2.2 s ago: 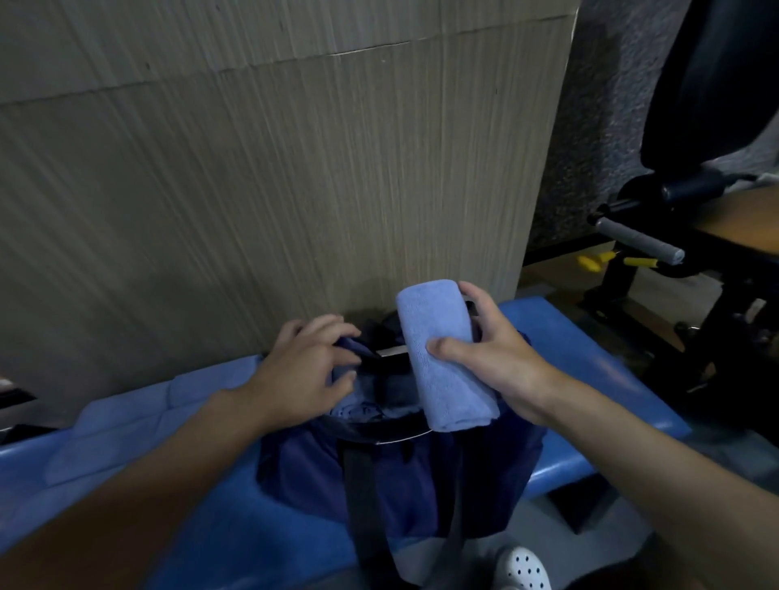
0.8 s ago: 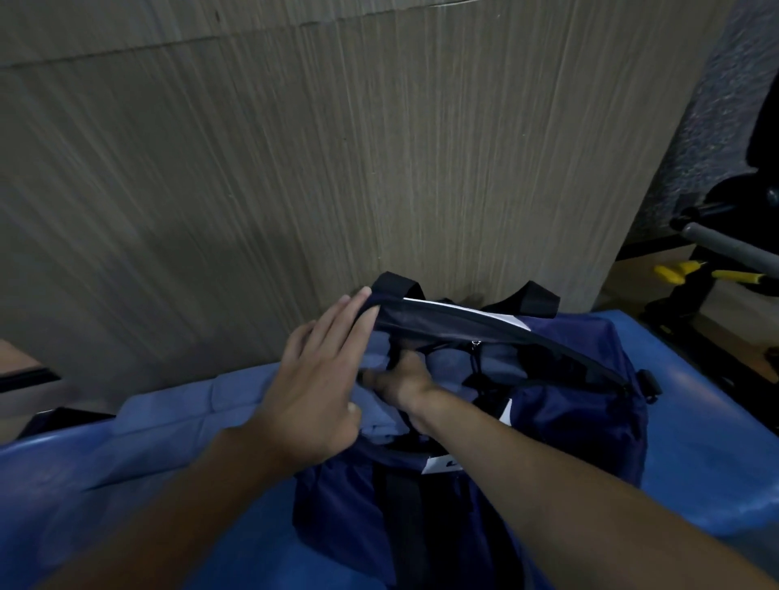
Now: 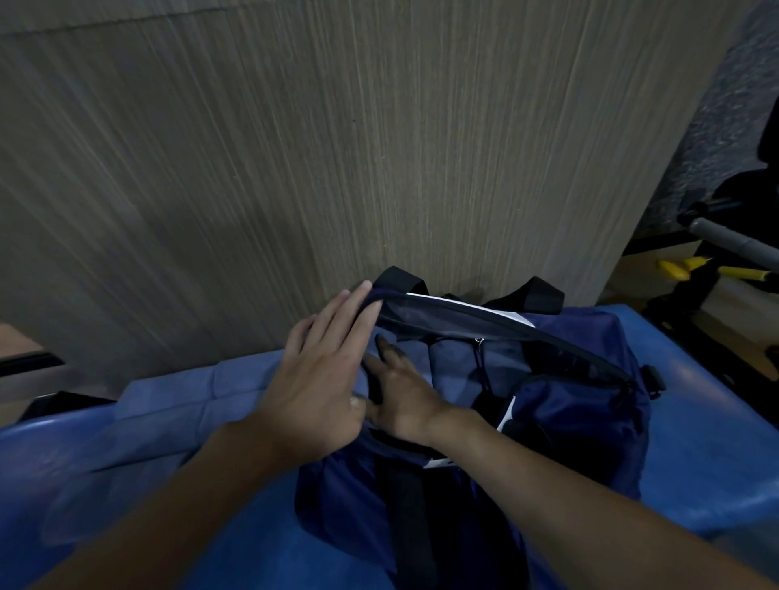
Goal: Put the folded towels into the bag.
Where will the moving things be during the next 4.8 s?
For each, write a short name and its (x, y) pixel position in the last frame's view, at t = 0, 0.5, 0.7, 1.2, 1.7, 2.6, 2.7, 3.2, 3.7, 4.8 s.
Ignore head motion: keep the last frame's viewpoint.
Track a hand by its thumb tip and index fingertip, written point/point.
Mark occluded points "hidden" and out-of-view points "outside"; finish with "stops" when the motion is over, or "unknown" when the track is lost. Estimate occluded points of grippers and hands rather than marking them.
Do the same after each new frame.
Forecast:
navy duffel bag: (477, 438) (478, 440) (477, 441) (457, 437) (457, 437) (457, 437) (457, 437) (457, 437) (465, 472) (465, 460)
folded blue towel: (103, 501) (103, 501) (103, 501) (103, 501) (103, 501) (81, 521) (83, 481) (303, 375) (573, 372) (461, 399)
left hand: (348, 397)/(382, 299) (344, 398)/(375, 303) (346, 396)/(377, 302) (312, 379)/(332, 379) (115, 504)/(132, 467) (76, 506)/(71, 486) (72, 463)/(78, 460) (280, 340)/(278, 321) (458, 411)/(438, 423) (447, 286)/(437, 251)
right hand: (344, 397)/(359, 343) (344, 404)/(355, 349) (343, 405)/(354, 349) (341, 396)/(345, 395) (160, 478)/(166, 480) (88, 526)/(123, 496) (90, 487)/(124, 451) (292, 364)/(327, 308) (551, 345)/(601, 264) (441, 368)/(459, 323)

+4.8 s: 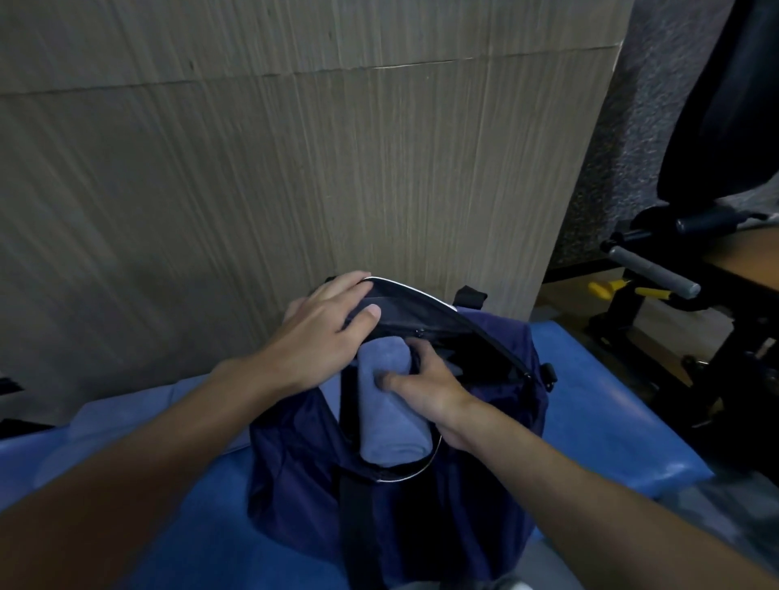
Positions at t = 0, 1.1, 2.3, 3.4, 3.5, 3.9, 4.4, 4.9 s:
navy duffel bag: (399, 456) (393, 432) (400, 461) (363, 387) (363, 387) (363, 387) (363, 387) (404, 465)
folded blue towel: (392, 401) (365, 395) (364, 405) hidden hidden hidden (367, 399) (367, 399)
folded blue towel: (180, 436) (180, 436) (180, 436) (180, 436) (167, 447) (119, 385) (321, 323) (530, 359)
left hand: (373, 304)/(371, 276) (347, 297)/(353, 270) (350, 321)/(363, 303) (117, 482)/(145, 436) (115, 482)/(144, 437) (122, 400)/(124, 394) (318, 323)/(319, 312) (411, 370)/(424, 351)
right hand: (377, 375)/(395, 338) (335, 374)/(363, 338) (352, 397)/(351, 379) (206, 441)/(214, 413) (201, 453)/(215, 426) (139, 374)/(180, 352) (329, 295)/(366, 258) (503, 337)/(539, 285)

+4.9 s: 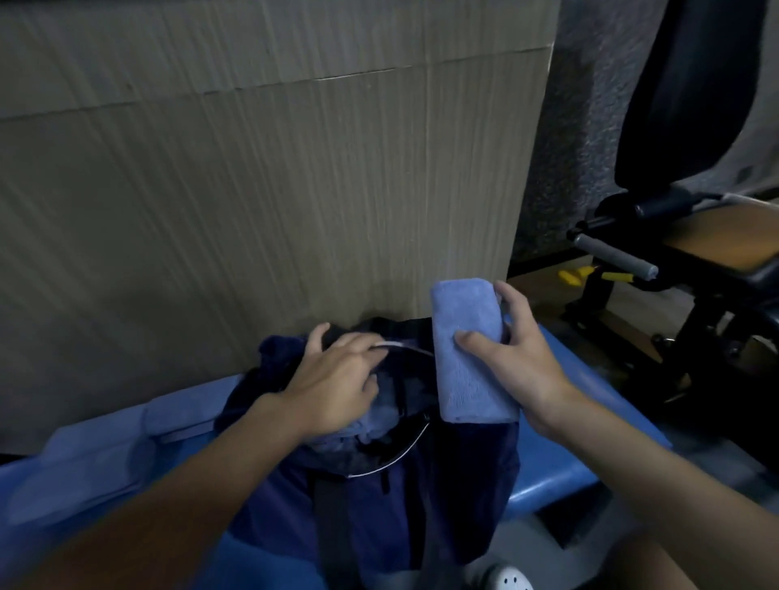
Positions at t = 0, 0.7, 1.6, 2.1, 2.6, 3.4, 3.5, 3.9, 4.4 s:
navy duffel bag: (377, 462) (366, 437) (368, 437) (368, 441) (368, 462) (327, 403) stops
folded blue towel: (472, 350) (398, 392) (388, 383) (392, 377) hidden hidden hidden hidden hidden
folded blue towel: (79, 483) (79, 483) (79, 483) (79, 483) (79, 483) (79, 483) (81, 493) (72, 491) (225, 367)
left hand: (375, 369)/(389, 350) (368, 281)/(377, 309) (357, 284)/(370, 312) (360, 292)/(374, 315) (316, 316)/(338, 320) (47, 536)/(66, 484) (36, 538)/(65, 491) (37, 497)/(42, 487) (202, 354)/(234, 356)
right hand: (456, 331)/(488, 279) (379, 370)/(405, 338) (357, 378)/(368, 341) (361, 385)/(371, 349) (334, 403)/(335, 403) (91, 469)/(113, 443) (88, 484)/(123, 459) (56, 496)/(68, 489) (223, 371)/(231, 371)

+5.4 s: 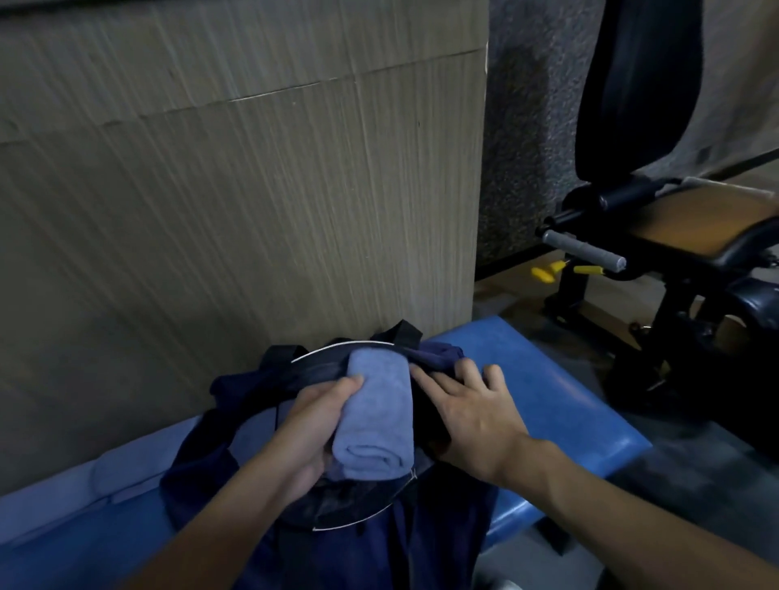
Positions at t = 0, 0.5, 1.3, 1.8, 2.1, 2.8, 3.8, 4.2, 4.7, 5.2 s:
navy duffel bag: (347, 487) (342, 470) (342, 466) (346, 467) (346, 477) (334, 464) stops
folded blue towel: (375, 414) (405, 397) (397, 407) (395, 398) (392, 397) hidden hidden hidden hidden hidden
folded blue towel: (144, 460) (144, 460) (144, 460) (144, 460) (144, 460) (144, 460) (144, 460) (142, 477) (65, 442) (303, 382)
left hand: (363, 378)/(377, 397) (384, 364)/(378, 360) (394, 381)/(388, 364) (406, 409)/(387, 364) (407, 425)/(391, 370) (338, 412)/(345, 420) outside/(96, 550) outside/(94, 551) (1, 421)/(66, 416) (236, 326)/(252, 344)
right hand: (426, 455)/(417, 371) (418, 423)/(405, 324) (419, 417)/(401, 313) (422, 419)/(399, 316) (428, 425)/(407, 320) (405, 404)/(403, 386) (140, 460)/(150, 435) (134, 495)/(149, 449) (32, 456)/(48, 439) (252, 367)/(281, 283)

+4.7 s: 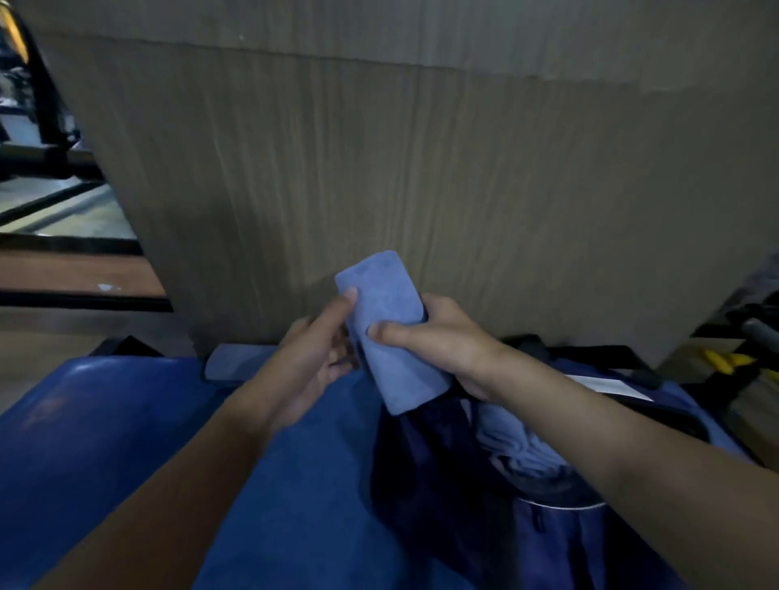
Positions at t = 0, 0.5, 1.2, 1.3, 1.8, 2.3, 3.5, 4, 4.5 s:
navy duffel bag: (542, 487) (542, 487) (535, 478) (531, 474) (524, 458) (523, 457) (508, 468) (501, 463) (533, 437)
folded blue towel: (392, 332) (642, 378) (628, 444) (591, 433) (509, 387) (495, 387) (493, 379) (500, 378) (510, 389)
left hand: (358, 293)/(383, 310) (592, 299)/(584, 320) (525, 345)/(535, 303) (520, 354)/(525, 301) (471, 364)/(513, 281) (469, 363)/(514, 280) (461, 379)/(502, 299) (464, 376)/(499, 312) (329, 412)/(330, 396)
right hand: (372, 332)/(376, 323) (622, 345)/(652, 277) (607, 414)/(621, 350) (570, 403)/(582, 350) (502, 354)/(514, 343) (484, 355)/(509, 326) (459, 392)/(473, 350) (474, 387)/(476, 358) (374, 389)/(363, 376)

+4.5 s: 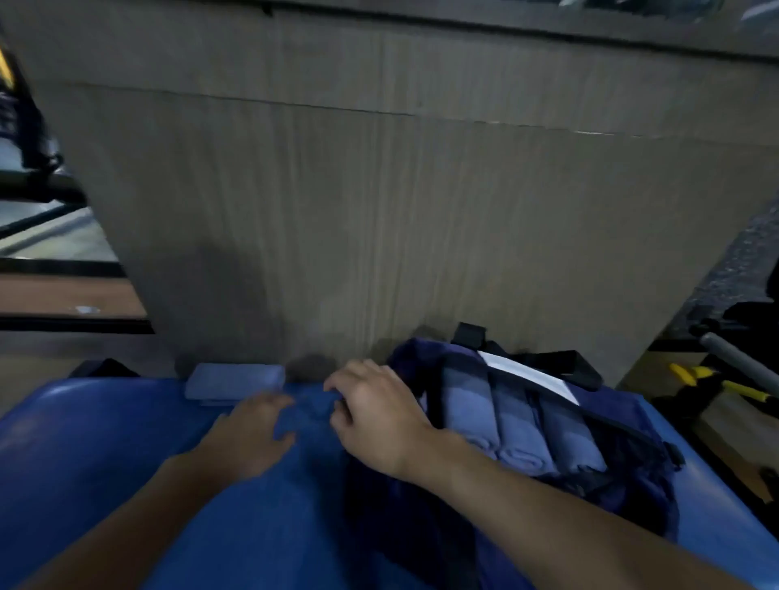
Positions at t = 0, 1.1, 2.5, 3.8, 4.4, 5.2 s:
navy duffel bag: (517, 468) (517, 468) (443, 480) (445, 483) (460, 484) (452, 461)
folded blue towel: (235, 383) (228, 404) (545, 447) (540, 412) stops
left hand: (300, 429)/(302, 414) (228, 473)/(231, 445) (549, 404)/(524, 417) (485, 413)/(482, 416) (439, 448)/(425, 435) (423, 347)/(414, 362)
right hand: (340, 404)/(330, 392) (231, 423)/(242, 416) (604, 405)/(589, 365) (622, 462)/(607, 452) (641, 433)/(635, 438) (655, 421)/(649, 406)

